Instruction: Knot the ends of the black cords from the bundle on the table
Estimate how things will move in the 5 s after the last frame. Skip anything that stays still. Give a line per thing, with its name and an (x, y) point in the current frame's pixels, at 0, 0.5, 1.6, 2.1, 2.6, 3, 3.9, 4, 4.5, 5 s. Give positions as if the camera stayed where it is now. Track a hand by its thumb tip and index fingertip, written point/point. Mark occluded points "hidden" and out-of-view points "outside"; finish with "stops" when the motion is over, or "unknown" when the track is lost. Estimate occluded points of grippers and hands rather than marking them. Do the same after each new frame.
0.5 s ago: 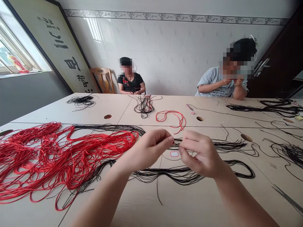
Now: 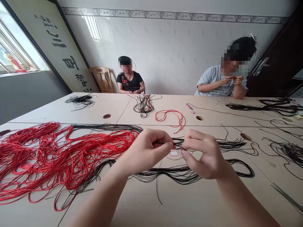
thin black cord: (177, 146) (176, 148) (173, 145) (172, 137) (173, 136) (173, 138) (181, 144) (180, 144) (182, 147) (178, 147)
left hand: (172, 146)/(174, 153) (172, 152)/(174, 160) (171, 149)/(172, 154) (172, 135)/(170, 144) (177, 138)/(173, 145) (176, 139)/(172, 146) (176, 144)/(178, 149) (176, 145)/(176, 148) (180, 151)/(180, 155) (182, 151)/(181, 153)
right hand: (186, 152)/(188, 157) (181, 152)/(179, 151) (178, 149)/(175, 151) (172, 146)/(173, 147) (168, 147)/(171, 151) (174, 147)/(183, 156) (187, 149)/(203, 158) (188, 148)/(202, 160) (187, 142)/(204, 159) (186, 144)/(184, 143)

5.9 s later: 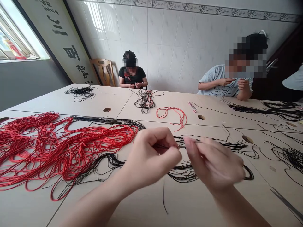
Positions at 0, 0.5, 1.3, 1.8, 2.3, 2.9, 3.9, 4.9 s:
thin black cord: (181, 147) (180, 136) (184, 138) (166, 136) (173, 125) (176, 130) (182, 144) (160, 148)
left hand: (174, 153)/(173, 157) (167, 144)/(168, 148) (168, 144)/(169, 147) (167, 127)/(164, 133) (162, 122)/(160, 128) (167, 128)/(167, 137) (173, 148)/(174, 154) (156, 147)/(157, 152)
right hand: (187, 145)/(189, 154) (238, 112)/(229, 116) (209, 115)/(205, 130) (167, 150)/(167, 142) (243, 128)/(234, 121) (187, 131)/(205, 142) (190, 140)/(219, 145) (235, 126)/(220, 123)

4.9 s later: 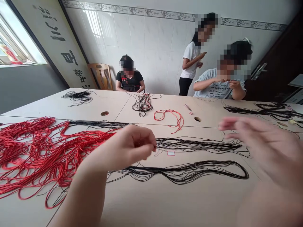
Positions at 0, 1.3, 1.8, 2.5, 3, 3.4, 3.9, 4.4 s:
thin black cord: (157, 150) (170, 150) (178, 150) (169, 138) (175, 141) (177, 147) (179, 146) (197, 133)
left hand: (152, 149)/(154, 154) (169, 149)/(166, 156) (174, 157)/(173, 162) (167, 132)/(172, 144) (172, 143)/(172, 150) (172, 153)/(170, 161) (175, 147)/(173, 156) (173, 139)/(168, 148)
right hand: (225, 126)/(212, 124) (173, 144)/(184, 156) (177, 145)/(196, 154) (182, 134)/(184, 141) (176, 141)/(191, 142) (175, 151)/(191, 146) (181, 144)/(196, 143) (223, 122)/(243, 133)

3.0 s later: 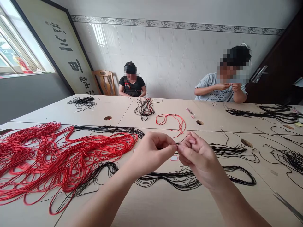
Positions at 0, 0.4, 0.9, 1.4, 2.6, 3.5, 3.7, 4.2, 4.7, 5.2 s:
thin black cord: (178, 145) (180, 151) (182, 150) (199, 137) (226, 136) (201, 166) (196, 176) (176, 160) (178, 156) (179, 155)
left hand: (175, 147)/(175, 154) (175, 157)/(174, 165) (178, 151)/(176, 160) (176, 143)/(171, 152) (177, 143)/(170, 156) (186, 170)/(204, 168) (186, 176)/(206, 180) (180, 153)/(181, 152) (175, 156)/(176, 156) (174, 154)/(178, 152)
right hand: (179, 145)/(193, 146) (178, 155)/(194, 150) (184, 148)/(199, 147) (225, 126)/(246, 137) (248, 128)/(277, 139) (196, 137)/(201, 148) (189, 141)/(198, 155) (193, 134)/(177, 142) (177, 163)/(173, 151) (187, 158)/(185, 159)

